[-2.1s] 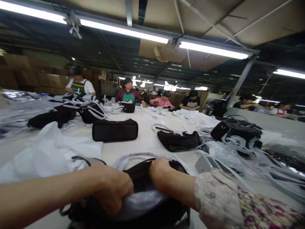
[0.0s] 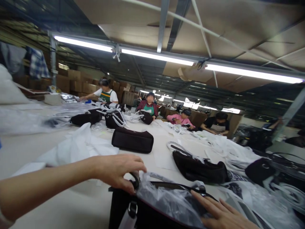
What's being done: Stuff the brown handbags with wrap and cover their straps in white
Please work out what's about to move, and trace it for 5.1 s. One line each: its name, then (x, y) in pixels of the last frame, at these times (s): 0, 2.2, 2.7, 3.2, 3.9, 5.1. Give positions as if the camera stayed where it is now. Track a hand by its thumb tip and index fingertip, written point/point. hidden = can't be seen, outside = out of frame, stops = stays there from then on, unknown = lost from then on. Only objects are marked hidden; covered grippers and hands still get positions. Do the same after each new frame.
dark brown handbag with white-wrapped handles: (160, 207) (161, 208) (162, 194) (168, 204) (178, 218) (168, 207)
crumpled clear plastic stuffing: (167, 202) (179, 190) hidden hidden (209, 217) hidden
right hand: outside/(201, 226) (184, 169)/(178, 160) (216, 176)/(213, 177) (184, 177)/(181, 176) outside outside/(191, 211)

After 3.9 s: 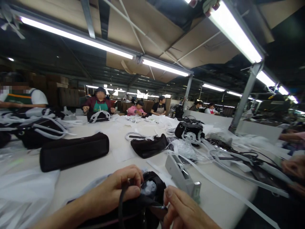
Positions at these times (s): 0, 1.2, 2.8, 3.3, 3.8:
dark brown handbag with white-wrapped handles: (126, 209) (113, 208) (114, 207) (114, 207) (99, 207)
left hand: (144, 190)/(138, 194) (140, 169)/(143, 167) (80, 191)/(86, 170) (90, 197)/(88, 193) (79, 185)/(82, 177)
right hand: (164, 186)/(161, 205) outside/(132, 197) unknown

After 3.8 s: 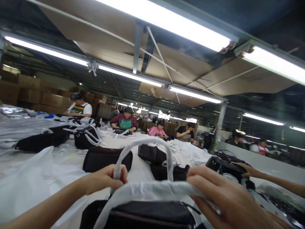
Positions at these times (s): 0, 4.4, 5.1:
dark brown handbag with white-wrapped handles: (141, 216) hidden (139, 208)

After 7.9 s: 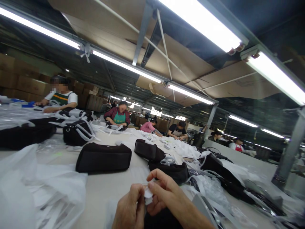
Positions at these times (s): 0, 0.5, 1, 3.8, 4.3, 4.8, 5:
dark brown handbag with white-wrapped handles: (160, 221) (160, 224) (161, 218) (121, 217) outside outside (143, 227)
short white wrap piece: (148, 194) (147, 195) (148, 183) hidden (151, 157) (147, 165) (153, 167)
left hand: (140, 194)/(145, 198) (142, 193)/(141, 199) (154, 199)/(146, 183) unknown
right hand: (147, 180)/(148, 184) (148, 182)/(148, 192) (141, 166)/(145, 172) outside unknown

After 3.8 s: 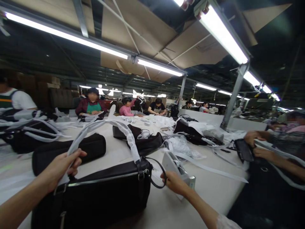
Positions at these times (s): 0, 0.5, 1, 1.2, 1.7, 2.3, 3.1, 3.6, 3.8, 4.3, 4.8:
dark brown handbag with white-wrapped handles: (93, 198) (114, 200) (107, 204) (112, 198) (102, 187) (106, 187) (105, 186) (104, 187) stops
short white wrap piece: hidden (111, 139) (112, 147) (119, 147) hidden hidden hidden hidden hidden hidden hidden

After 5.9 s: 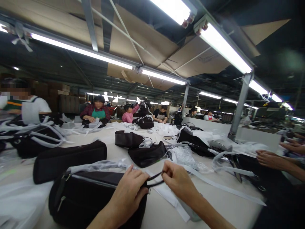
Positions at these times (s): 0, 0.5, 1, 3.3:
dark brown handbag with white-wrapped handles: (98, 200) (97, 199) (97, 198) (91, 191)
left hand: (143, 188)/(152, 180) (144, 178)/(150, 183) (143, 177)/(148, 183) (138, 166)/(139, 176)
right hand: (165, 177)/(166, 177) (163, 179)/(157, 175) (159, 183)/(152, 175) unknown

